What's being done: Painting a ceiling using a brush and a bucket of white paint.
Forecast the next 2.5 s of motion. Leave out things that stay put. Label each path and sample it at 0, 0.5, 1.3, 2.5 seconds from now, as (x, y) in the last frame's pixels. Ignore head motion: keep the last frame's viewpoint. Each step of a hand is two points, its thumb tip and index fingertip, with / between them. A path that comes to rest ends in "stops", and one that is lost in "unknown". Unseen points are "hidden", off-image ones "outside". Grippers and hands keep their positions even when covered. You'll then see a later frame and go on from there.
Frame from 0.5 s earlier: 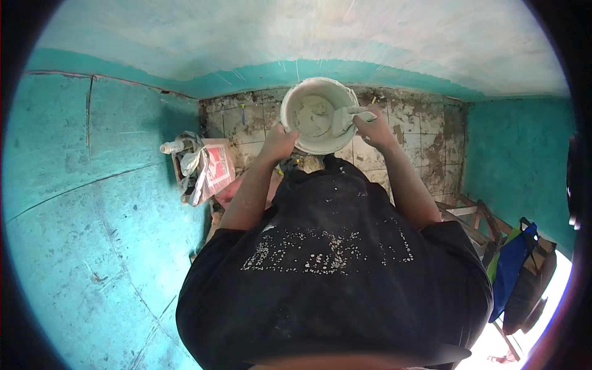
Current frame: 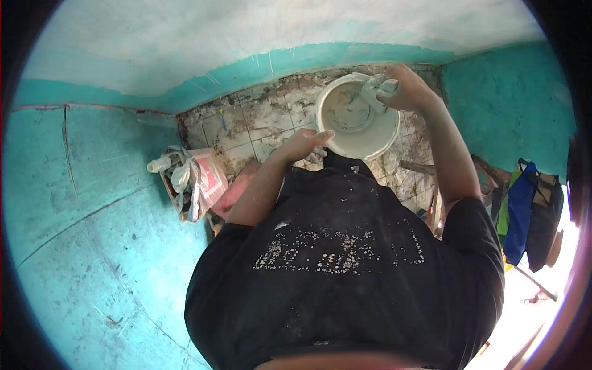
white paint bucket: (357, 117) (428, 117) (452, 80) (448, 77)
paint-covered brush: (378, 91) (435, 86) (477, 88) (452, 78)
left hand: (332, 134)/(327, 141) (419, 112)/(411, 99) (447, 78)/(439, 65) (441, 76)/(432, 64)
right hand: (380, 93)/(386, 74) (444, 99)/(435, 86) (481, 91)/(478, 88) (455, 85)/(452, 79)

